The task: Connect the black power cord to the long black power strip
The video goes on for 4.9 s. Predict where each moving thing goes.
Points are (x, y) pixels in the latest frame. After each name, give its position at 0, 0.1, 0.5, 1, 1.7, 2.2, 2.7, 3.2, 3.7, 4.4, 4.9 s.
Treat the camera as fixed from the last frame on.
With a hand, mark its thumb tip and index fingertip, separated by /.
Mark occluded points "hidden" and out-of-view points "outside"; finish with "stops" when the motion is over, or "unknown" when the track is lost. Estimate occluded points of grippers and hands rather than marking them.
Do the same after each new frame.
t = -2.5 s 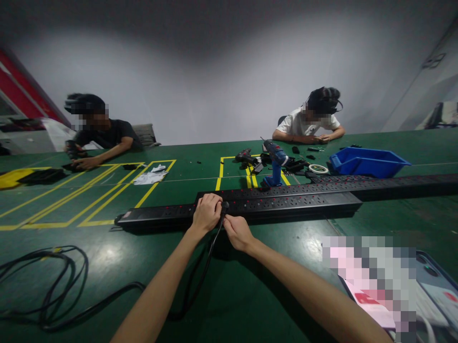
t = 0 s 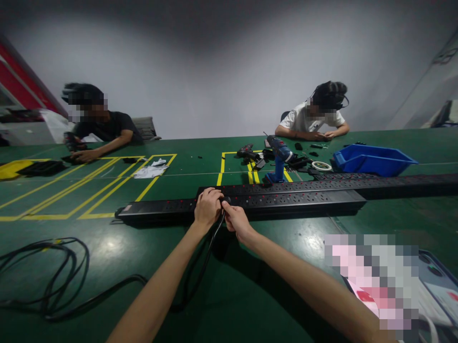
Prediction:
black power cord: (210, 246) (210, 245) (217, 244) (218, 244) (214, 244) (220, 243) (214, 243) (213, 243) (219, 244) stops

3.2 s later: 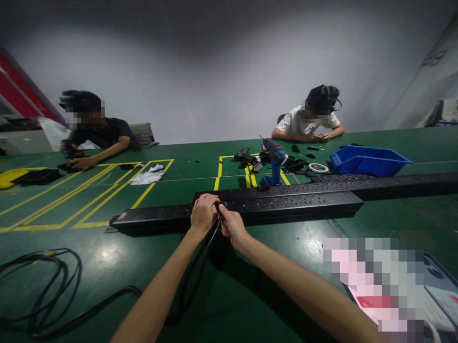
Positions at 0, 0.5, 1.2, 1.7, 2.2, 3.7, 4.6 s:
black power cord: (208, 250) (214, 251) (215, 250) (215, 250) (215, 249) (223, 253) (215, 269)
left hand: (213, 204)/(221, 202) (213, 204)/(220, 202) (213, 203)/(221, 202) (214, 203)/(221, 201) (214, 203)/(221, 202) (213, 202)/(220, 204) (201, 220)/(195, 202)
right hand: (220, 204)/(226, 218) (218, 211)/(223, 223) (217, 211)/(223, 223) (217, 212)/(223, 222) (217, 211)/(223, 222) (222, 220)/(223, 234) (220, 229)/(220, 225)

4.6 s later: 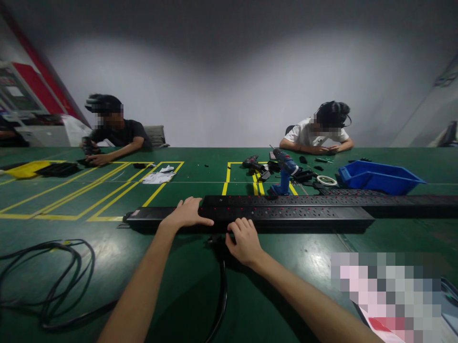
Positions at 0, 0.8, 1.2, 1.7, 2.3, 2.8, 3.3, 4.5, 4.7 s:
black power cord: (224, 276) (224, 276) (224, 276) (224, 276) (224, 276) (224, 271) (227, 254) (222, 252) (221, 253)
long black power strip: (249, 217) (247, 217) (237, 217) stops
left hand: (211, 223)/(205, 205) (207, 224)/(202, 208) (198, 223)/(194, 207) (194, 222)/(191, 206) (205, 223)/(206, 212) (212, 249)/(220, 234) (223, 219)/(233, 209) (232, 214)/(237, 205) (233, 214)/(236, 205)
right hand: (230, 234)/(230, 230) (239, 226)/(237, 216) (240, 229)/(229, 218) (236, 226)/(234, 215) (233, 246)/(233, 246) stops

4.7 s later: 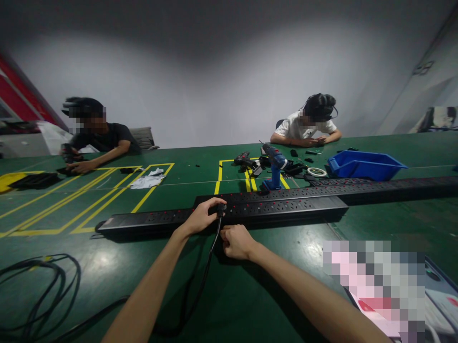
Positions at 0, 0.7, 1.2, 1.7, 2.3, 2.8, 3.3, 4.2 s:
left hand: (224, 213)/(227, 203) (224, 213)/(226, 203) (224, 214)/(226, 204) (224, 214)/(227, 203) (224, 214)/(229, 204) (225, 214)/(227, 203) (222, 215)/(221, 190) (224, 216)/(210, 183)
right hand: (227, 243)/(227, 242) (227, 244)/(226, 242) (227, 244)/(226, 243) (227, 244)/(226, 242) (227, 244)/(226, 242) (229, 240)/(227, 241) (219, 195)/(221, 196) (213, 195)/(218, 194)

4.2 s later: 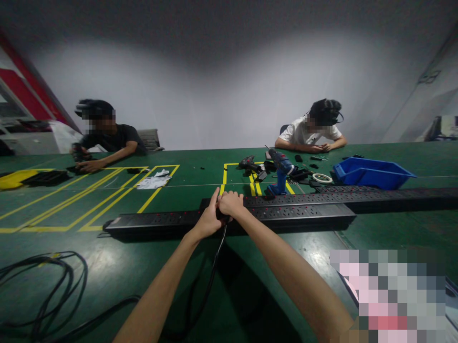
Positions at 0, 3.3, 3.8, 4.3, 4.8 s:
left hand: (231, 220)/(217, 187) (245, 197)/(242, 198) (245, 198)/(243, 196) (238, 192)/(238, 191) (226, 199)/(229, 196)

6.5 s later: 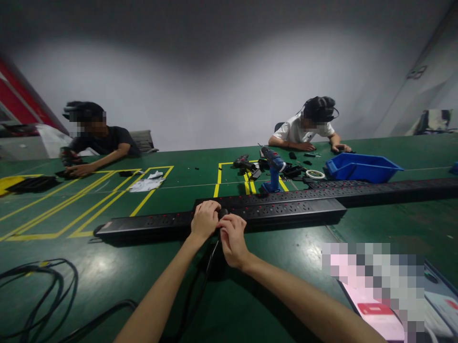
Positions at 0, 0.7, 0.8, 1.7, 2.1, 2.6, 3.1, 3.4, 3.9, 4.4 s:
right hand: (224, 231)/(216, 227) (222, 220)/(224, 232) (222, 220)/(223, 232) (224, 217)/(224, 231) (222, 219)/(221, 230) (222, 218)/(221, 231) (223, 211)/(221, 226) (221, 216)/(221, 229) (221, 218)/(223, 231) (222, 214)/(222, 228)

